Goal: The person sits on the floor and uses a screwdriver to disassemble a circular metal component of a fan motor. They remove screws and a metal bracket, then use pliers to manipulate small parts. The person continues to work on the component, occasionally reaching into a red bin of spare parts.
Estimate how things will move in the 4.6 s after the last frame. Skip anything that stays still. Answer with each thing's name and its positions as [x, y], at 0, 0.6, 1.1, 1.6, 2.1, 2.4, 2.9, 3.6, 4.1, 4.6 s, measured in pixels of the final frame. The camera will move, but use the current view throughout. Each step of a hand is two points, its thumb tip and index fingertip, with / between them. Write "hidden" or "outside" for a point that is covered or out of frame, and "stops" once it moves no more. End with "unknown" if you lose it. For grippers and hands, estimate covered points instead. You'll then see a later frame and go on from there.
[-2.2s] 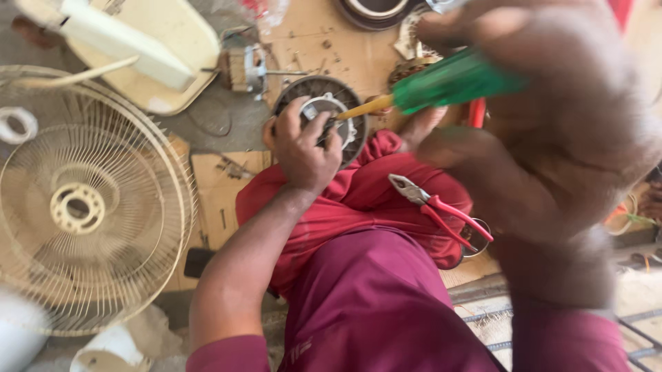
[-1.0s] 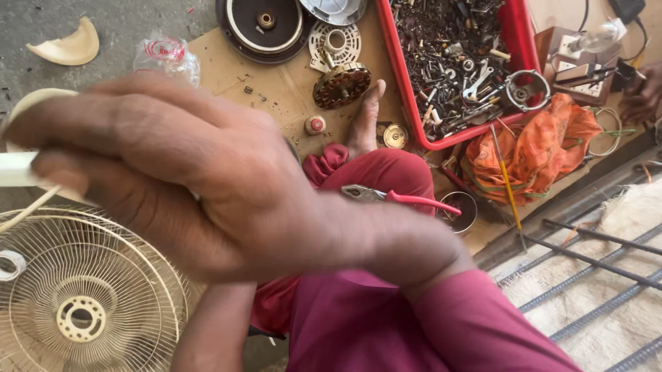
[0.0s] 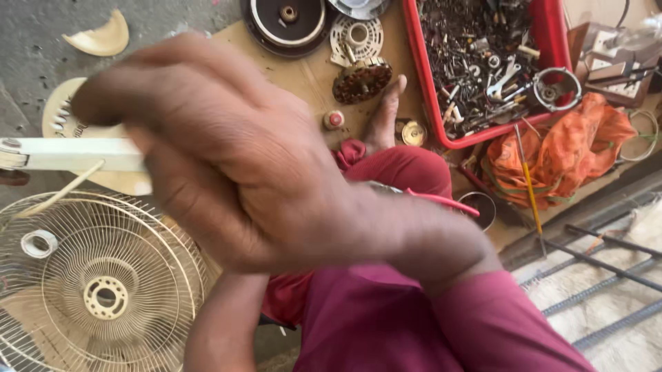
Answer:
green-handled screwdriver with yellow shaft: hidden hidden hidden [189, 140] [201, 141] [190, 105] [220, 121] [278, 92] [288, 79] [338, 54]
round silver motor end cover: hidden hidden hidden hidden hidden [240, 155] [257, 160] [264, 157] stops
left hand: [280, 176]/[250, 163] [282, 173]/[248, 159] [288, 166]/[250, 150] [285, 152]/[242, 138] [286, 156]/[254, 143] [288, 157]/[259, 140] [279, 153]/[264, 146] [276, 153]/[263, 146] [274, 153]/[268, 141] [272, 152]/[269, 143]
right hand: [113, 220]/[75, 200] [86, 197]/[61, 234] [101, 192]/[54, 198] [187, 164]/[170, 111] [232, 178]/[214, 132] [232, 155]/[216, 118] [246, 154]/[235, 116] [262, 141]/[251, 114] [273, 132]/[259, 114] [309, 102]/[309, 77]

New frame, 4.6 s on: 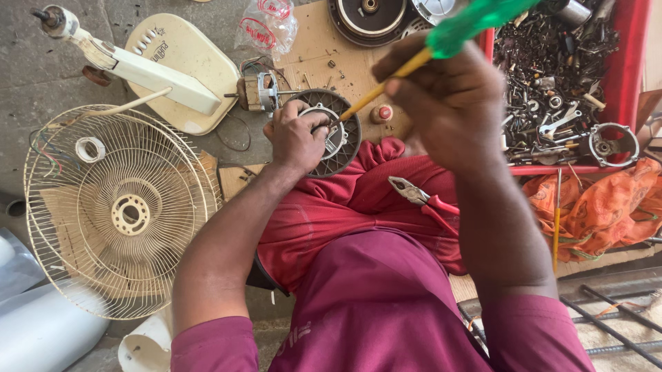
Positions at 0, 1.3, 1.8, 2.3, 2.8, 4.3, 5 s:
green-handled screwdriver with yellow shaft: [424, 57] [406, 221] stops
round silver motor end cover: [320, 132] [311, 130] [311, 130] [311, 130] [309, 131] [325, 134] [332, 139]
left hand: [326, 132]/[327, 123] [221, 136]/[228, 135] [262, 199]/[262, 196] [260, 192]/[257, 180] [284, 127]/[274, 128] [311, 154]/[306, 156] [324, 128]/[314, 125]
right hand: [388, 79]/[398, 55] [417, 176]/[412, 167] [339, 77]/[341, 73] [325, 57]/[326, 58] [364, 83]/[360, 74] [341, 119]/[337, 99] [338, 126]/[337, 115]

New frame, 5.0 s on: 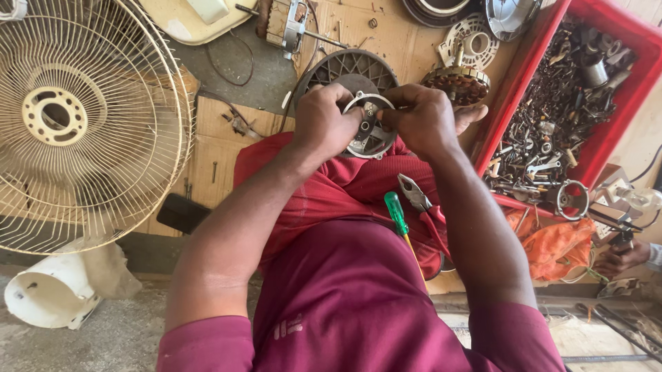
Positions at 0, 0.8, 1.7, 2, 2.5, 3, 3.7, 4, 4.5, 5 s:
round silver motor end cover: [366, 126] [380, 163] [400, 190] [374, 177] [377, 176] [385, 168] [350, 115] [350, 105] [353, 103] [378, 89]
left hand: [363, 111]/[352, 101] [368, 164]/[371, 144] [394, 179]/[383, 169] [368, 169]/[361, 162] [370, 165]/[364, 169] [375, 153]/[370, 160] [342, 101]/[336, 85] [343, 94]/[336, 70] [353, 86]/[342, 63] [384, 90]/[401, 97]
right hand: [381, 115]/[383, 102] [389, 164]/[385, 144] [403, 187]/[402, 169] [378, 173]/[380, 151] [385, 178]/[388, 158] [397, 164]/[404, 147] [375, 122]/[379, 114] [379, 115]/[384, 105] [384, 122]/[386, 112] [438, 133]/[435, 126]

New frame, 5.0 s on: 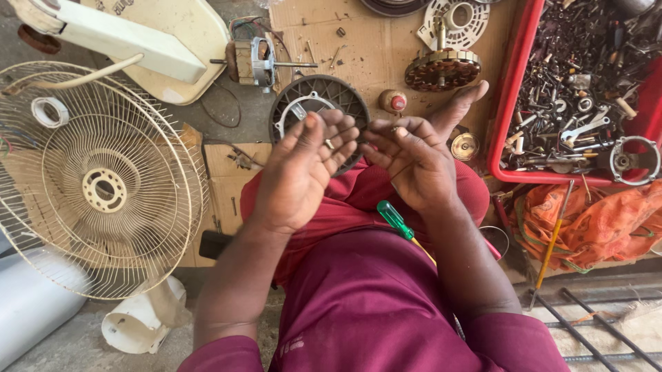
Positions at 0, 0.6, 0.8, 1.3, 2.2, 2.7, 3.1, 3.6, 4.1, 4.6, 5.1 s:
small metal screw: [329, 144] [401, 118] [414, 91] hidden hidden hidden hidden hidden hidden hidden hidden
left hand: [309, 122]/[337, 118] [319, 130]/[306, 114] [326, 135]/[312, 116] [320, 124]/[313, 109] [322, 121]/[319, 110] [313, 119]/[310, 108] [311, 122]/[308, 109] [313, 120]/[308, 109] stops
right hand: [405, 133]/[399, 127] [416, 124]/[412, 117] [429, 90]/[430, 84] [373, 61]/[364, 56] [427, 66]/[428, 70] [538, 122]/[541, 119] [528, 101]/[528, 96] [535, 106]/[527, 90] [525, 125]/[515, 103] [520, 127]/[512, 105] [531, 121]/[527, 104]

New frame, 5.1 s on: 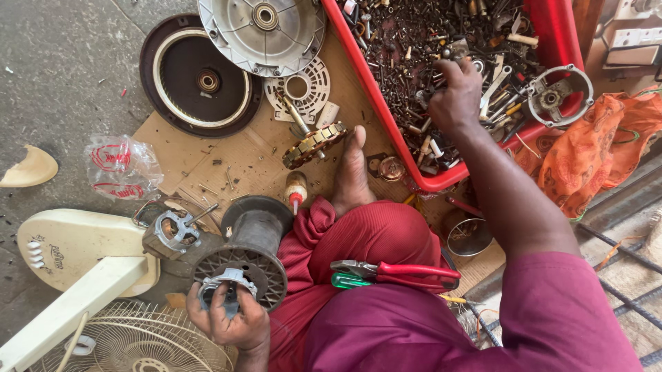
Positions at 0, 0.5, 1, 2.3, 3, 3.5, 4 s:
small dark screw: hidden hidden hidden hidden [461, 112] [485, 113] [502, 117]
right hand: [445, 88]/[430, 72] [456, 82]/[454, 50] [433, 79]/[435, 62] [427, 68]/[429, 67] [472, 111]/[464, 111] [510, 107]/[512, 110] [516, 127]/[515, 110]

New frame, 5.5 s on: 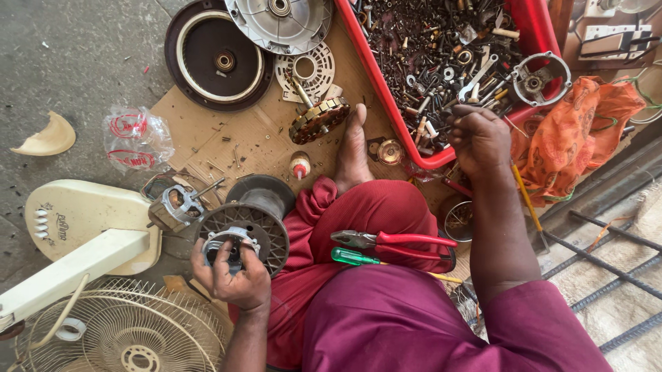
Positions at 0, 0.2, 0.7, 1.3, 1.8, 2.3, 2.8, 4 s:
green-handled screwdriver with yellow shaft: [382, 262] [382, 262] [382, 262] [382, 262] [382, 262] [382, 262] [386, 257] [230, 307]
small dark screw: [453, 112] [434, 122] [393, 152] [313, 235] [316, 249] [309, 244] [236, 271] hidden
left hand: [240, 243]/[231, 242] [244, 242]/[232, 240] [215, 265]/[200, 260] [315, 244]/[315, 231] [317, 253]/[320, 250] [308, 249]/[312, 246] [232, 278]/[232, 277] [229, 253]/[226, 244]
right hand: [462, 121]/[457, 107] [448, 127]/[443, 116] [407, 155]/[397, 146] [326, 240]/[314, 235] [326, 257]/[318, 252] [318, 249]/[311, 246] [353, 261]/[344, 248] outside

